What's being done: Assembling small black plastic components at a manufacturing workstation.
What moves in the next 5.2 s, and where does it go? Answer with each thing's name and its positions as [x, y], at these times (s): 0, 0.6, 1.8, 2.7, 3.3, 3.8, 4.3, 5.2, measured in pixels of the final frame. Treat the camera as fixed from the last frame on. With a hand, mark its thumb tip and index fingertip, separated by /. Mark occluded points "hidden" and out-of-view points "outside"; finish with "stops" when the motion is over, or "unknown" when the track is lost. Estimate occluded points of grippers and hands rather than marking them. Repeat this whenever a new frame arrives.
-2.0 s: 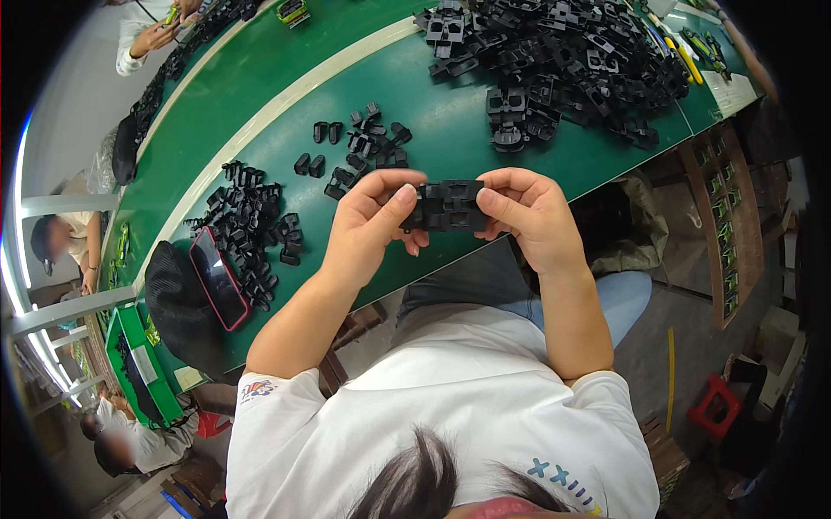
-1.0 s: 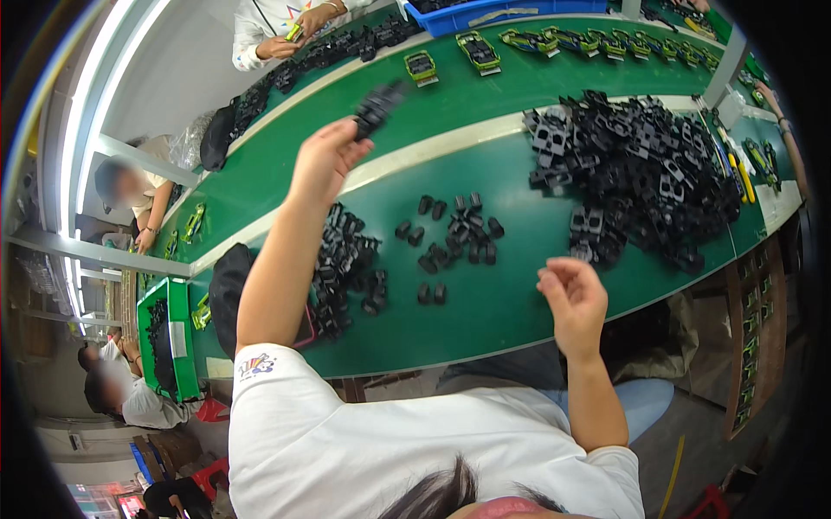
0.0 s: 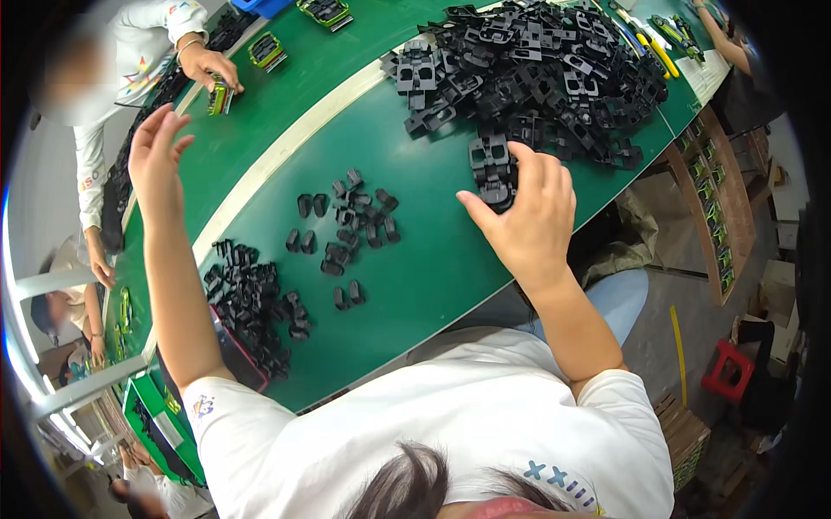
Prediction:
black plastic toy car chassis: [493, 171] [356, 232] [415, 309] [421, 302] [434, 292] [363, 249] [167, 127] hidden
left hand: [166, 115]/[167, 106] [342, 218]/[341, 199] [405, 257]/[412, 240] [399, 269]/[401, 237] [418, 274]/[414, 251] [380, 275]/[344, 225] [175, 129]/[154, 138] [338, 231]/[326, 196]
right hand: [480, 190]/[510, 153] [378, 287]/[408, 236] [453, 304]/[410, 281] [458, 281]/[462, 227] [447, 275]/[452, 255] [448, 214]/[440, 203] [443, 242]/[449, 229] [492, 176]/[511, 149]

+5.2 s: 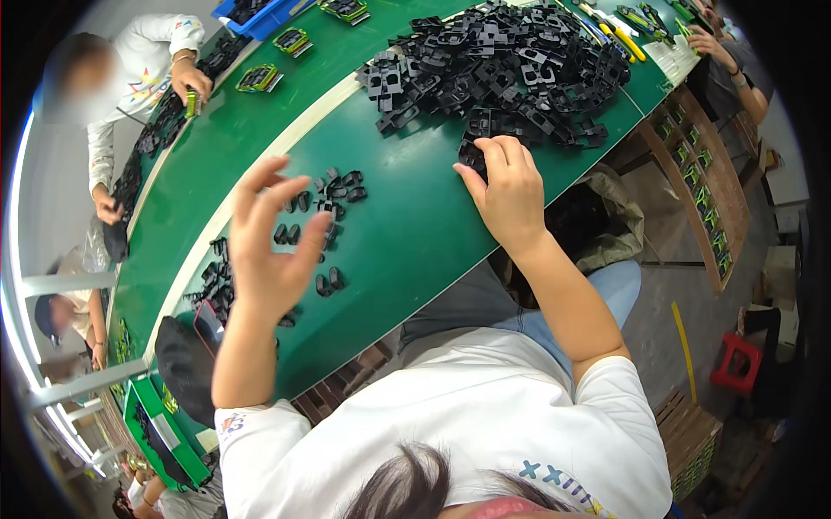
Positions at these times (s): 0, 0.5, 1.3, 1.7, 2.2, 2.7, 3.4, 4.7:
black plastic toy car chassis: [476, 143] [426, 181] [243, 232] [337, 244] [363, 251] [382, 251] [392, 248] hidden
small black plastic seat pair: [330, 280] [328, 281] [326, 282] [363, 244] [377, 250] [393, 247] [404, 244] hidden
left hand: [315, 212]/[304, 180] [343, 231]/[344, 220] [228, 220]/[222, 214] [296, 222]/[312, 216] [328, 235]/[351, 220] [358, 256]/[364, 226] [366, 252]/[383, 234] [161, 138]/[163, 149]
right hand: [461, 168]/[476, 141] [464, 142]/[452, 148] [333, 293]/[336, 265] [380, 264]/[357, 224] [388, 275]/[354, 218] [407, 239]/[411, 218] [415, 231]/[418, 216] [404, 263]/[409, 257]

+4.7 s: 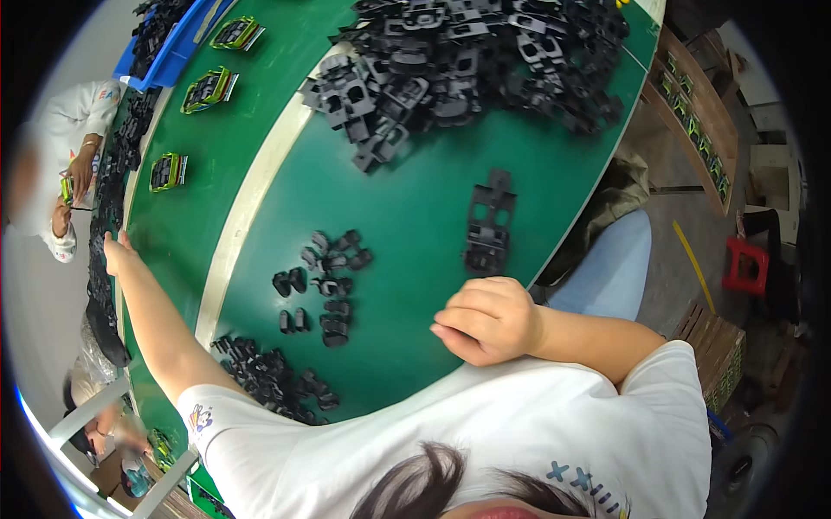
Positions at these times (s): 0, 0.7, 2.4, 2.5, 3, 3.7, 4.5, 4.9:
black plastic toy car chassis: [490, 224] [463, 242] [429, 343] [431, 346] [426, 356] [434, 349] stops
small black plastic seat pair: [353, 250] [353, 250] [446, 305] [447, 309] stops
left hand: [107, 232]/[113, 241] [459, 332]/[443, 295] [362, 329]/[410, 326] [360, 337]/[407, 329] [368, 338]/[407, 331] [383, 349]/[408, 342] stops
right hand: [440, 323]/[446, 318] [506, 249]/[497, 241] [452, 383]/[411, 344] [457, 374]/[428, 339] [449, 360]/[441, 348] [445, 339]/[436, 298] [449, 340]/[442, 315] [449, 326]/[449, 308]

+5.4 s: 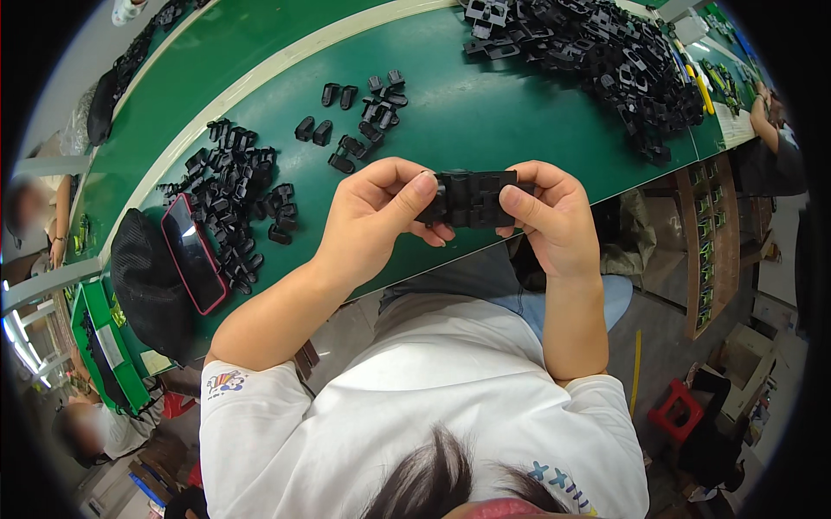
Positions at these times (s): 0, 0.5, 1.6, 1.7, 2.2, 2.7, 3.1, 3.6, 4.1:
black plastic toy car chassis: [467, 199] [463, 182] hidden hidden hidden hidden hidden hidden hidden
black plastic toy car chassis: hidden hidden hidden hidden [559, 61] [270, 74] [375, 99] [439, 152] [437, 163]
small black plastic seat pair: [479, 199] [477, 180] hidden hidden hidden hidden hidden hidden hidden
small black plastic seat pair: [384, 82] [384, 82] [384, 82] [384, 82] [384, 82] [384, 82] [441, 92] [461, 147] [454, 163]
left hand: [423, 172]/[435, 187] [410, 161]/[431, 166] [140, 51]/[142, 56] [170, 40]/[169, 50] [324, 96]/[340, 85] [254, 88]/[262, 59] [331, 98]/[350, 85] [404, 142]/[413, 132] [407, 148]/[419, 141]
right hand: [504, 191]/[497, 180] [507, 162]/[491, 162] [504, 157]/[515, 157] [501, 155]/[513, 153] [557, 84]/[559, 62] [431, 98]/[415, 77] [457, 104]/[454, 95] [467, 152]/[468, 147] [468, 166]/[476, 162]

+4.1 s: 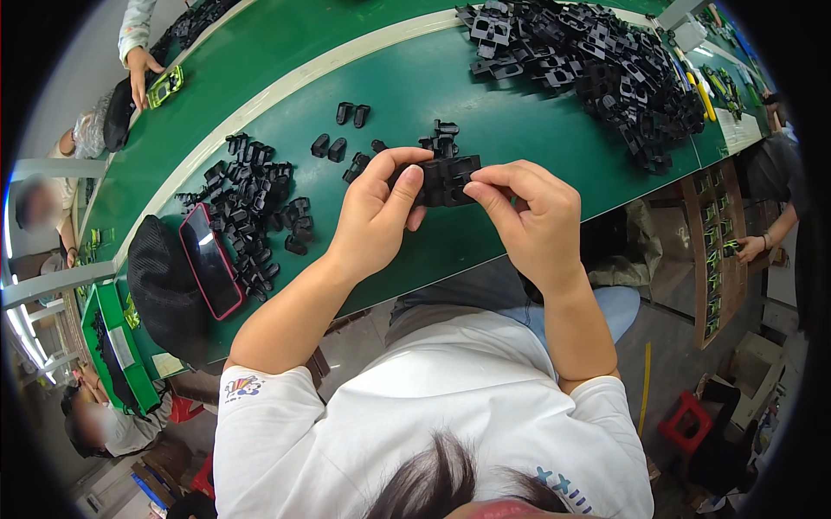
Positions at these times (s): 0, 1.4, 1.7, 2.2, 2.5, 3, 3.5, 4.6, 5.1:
black plastic toy car chassis: [445, 182] [453, 188] [433, 201] [441, 192] [444, 197] [449, 208] [440, 214] stops
left hand: [417, 168]/[429, 161] [433, 178]/[441, 163] [405, 196]/[415, 179] [419, 196]/[416, 171] [425, 201]/[423, 178] [450, 227]/[443, 182] [449, 226]/[437, 188] [443, 230]/[438, 193] [446, 230]/[441, 196]
right hand: [474, 185]/[481, 181] [475, 176]/[482, 165] [443, 209]/[454, 182] [446, 193]/[463, 174] [451, 204]/[460, 184] [452, 201]/[458, 194] [453, 215]/[464, 205] [453, 212]/[463, 201] [448, 220]/[457, 204]

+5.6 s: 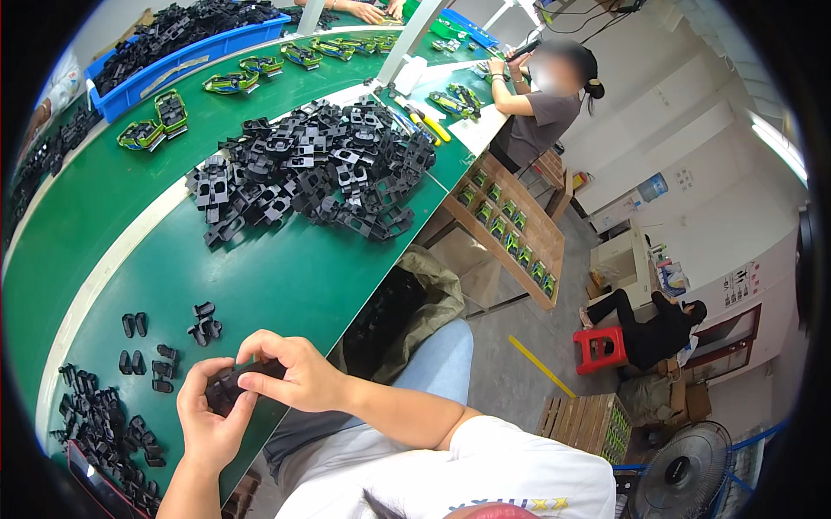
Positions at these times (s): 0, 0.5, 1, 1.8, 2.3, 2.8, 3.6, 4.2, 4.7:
black plastic toy car chassis: [239, 381] [235, 388] [247, 368] [249, 373] [253, 375] [258, 380] [258, 359] hidden hidden
left hand: [250, 392]/[231, 365] [238, 397]/[225, 372] [218, 360]/[229, 354] [200, 357]/[233, 372] [239, 371]/[239, 382] [244, 377]/[239, 383] [260, 396]/[229, 349] unknown
right hand: [244, 376]/[247, 361] [244, 383]/[247, 368] [264, 359]/[253, 340] [266, 348]/[253, 339] [260, 379]/[257, 354] [265, 380]/[264, 352] [275, 351]/[264, 332] [268, 351]/[262, 308] [278, 326]/[286, 319]

